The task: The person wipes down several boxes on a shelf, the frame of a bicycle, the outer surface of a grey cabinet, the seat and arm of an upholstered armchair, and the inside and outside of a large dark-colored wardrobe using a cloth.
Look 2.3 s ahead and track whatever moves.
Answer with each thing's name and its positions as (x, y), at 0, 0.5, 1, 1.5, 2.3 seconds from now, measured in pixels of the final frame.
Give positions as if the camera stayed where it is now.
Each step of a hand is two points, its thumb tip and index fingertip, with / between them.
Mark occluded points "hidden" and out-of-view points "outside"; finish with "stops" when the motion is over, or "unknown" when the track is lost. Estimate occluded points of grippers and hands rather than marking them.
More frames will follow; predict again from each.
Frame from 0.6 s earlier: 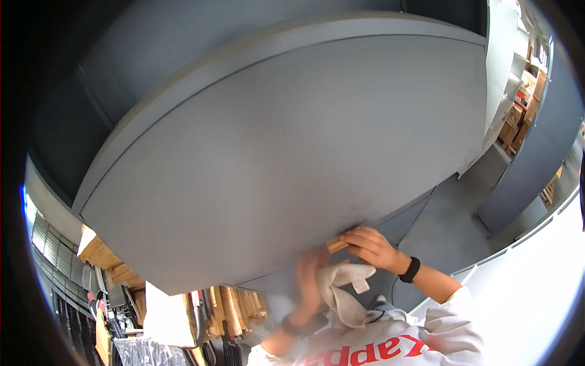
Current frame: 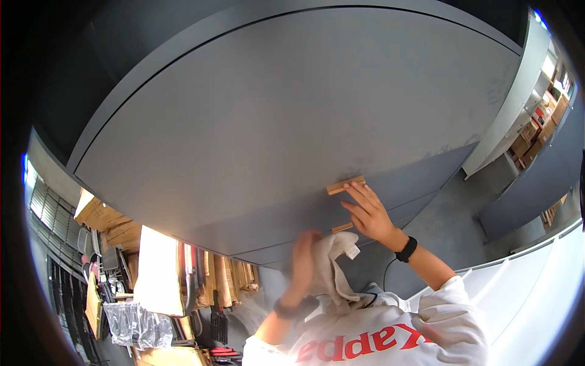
off-white cleaning cloth: (334, 264) (365, 237) (446, 159) (446, 115) (255, 86)
grey cabinet flap door with wooden handle: (288, 124) (307, 112) stops
left hand: (308, 235)/(320, 235) (353, 211)/(354, 203) (426, 179)/(428, 174) (426, 138)/(433, 147) (298, 185)/(299, 166)
right hand: (354, 214)/(346, 206) (366, 256)/(370, 223) (466, 147)/(481, 134) (463, 84)/(480, 72) (248, 94)/(234, 55)

